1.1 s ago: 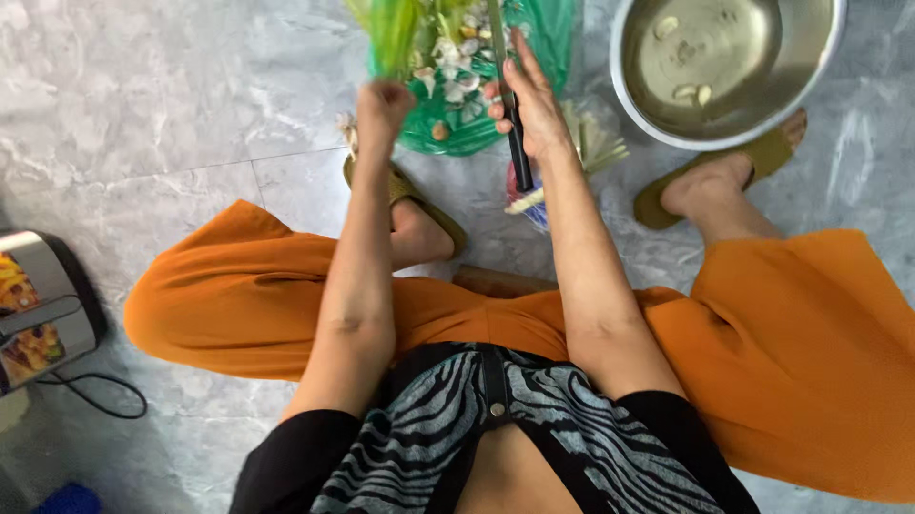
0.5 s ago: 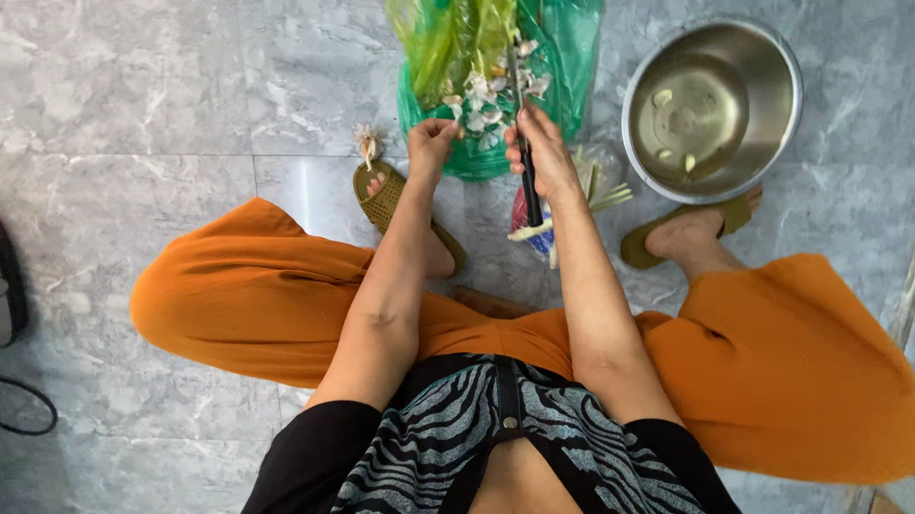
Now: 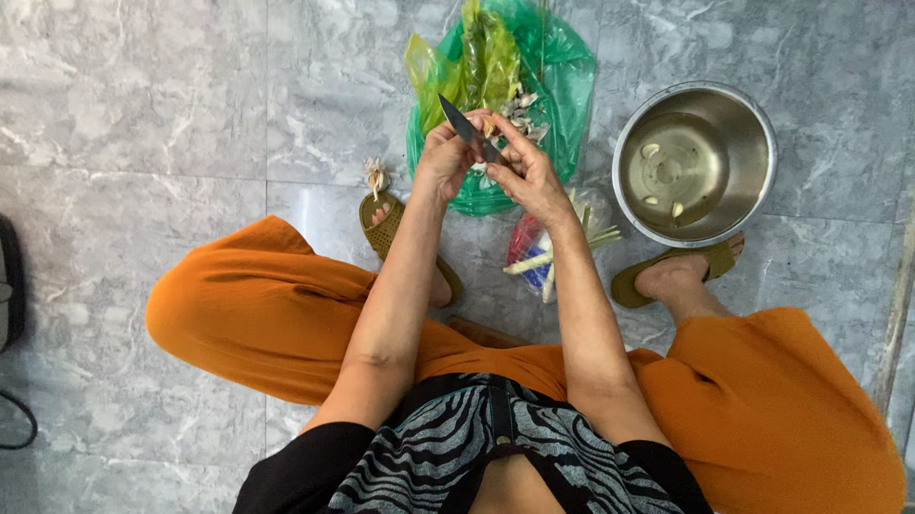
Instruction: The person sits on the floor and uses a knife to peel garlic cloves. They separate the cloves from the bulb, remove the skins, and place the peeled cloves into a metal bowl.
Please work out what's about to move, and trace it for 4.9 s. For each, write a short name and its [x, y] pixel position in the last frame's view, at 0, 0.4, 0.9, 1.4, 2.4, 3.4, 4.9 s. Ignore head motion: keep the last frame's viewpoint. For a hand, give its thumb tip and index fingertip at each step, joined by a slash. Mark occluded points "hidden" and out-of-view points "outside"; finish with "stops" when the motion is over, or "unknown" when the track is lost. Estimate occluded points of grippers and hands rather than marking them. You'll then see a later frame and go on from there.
black-handled knife: [483, 146] [488, 137] [479, 143] [537, 161] [484, 133] [495, 130] [544, 135]
garlic clove: [486, 128] [478, 122] [468, 112] [494, 133] [479, 108] [479, 126] [497, 124]
left hand: [479, 118]/[487, 114] [480, 124]/[489, 116] [470, 117]/[479, 110] [486, 125]/[501, 119] [468, 118]/[467, 99] [481, 128]/[478, 114] [480, 128]/[492, 114]
right hand: [486, 171]/[495, 115] [487, 161]/[490, 113] [476, 164]/[479, 115] [530, 131]/[526, 106] [484, 151]/[491, 107] [495, 144]/[498, 112] [555, 126]/[539, 131]

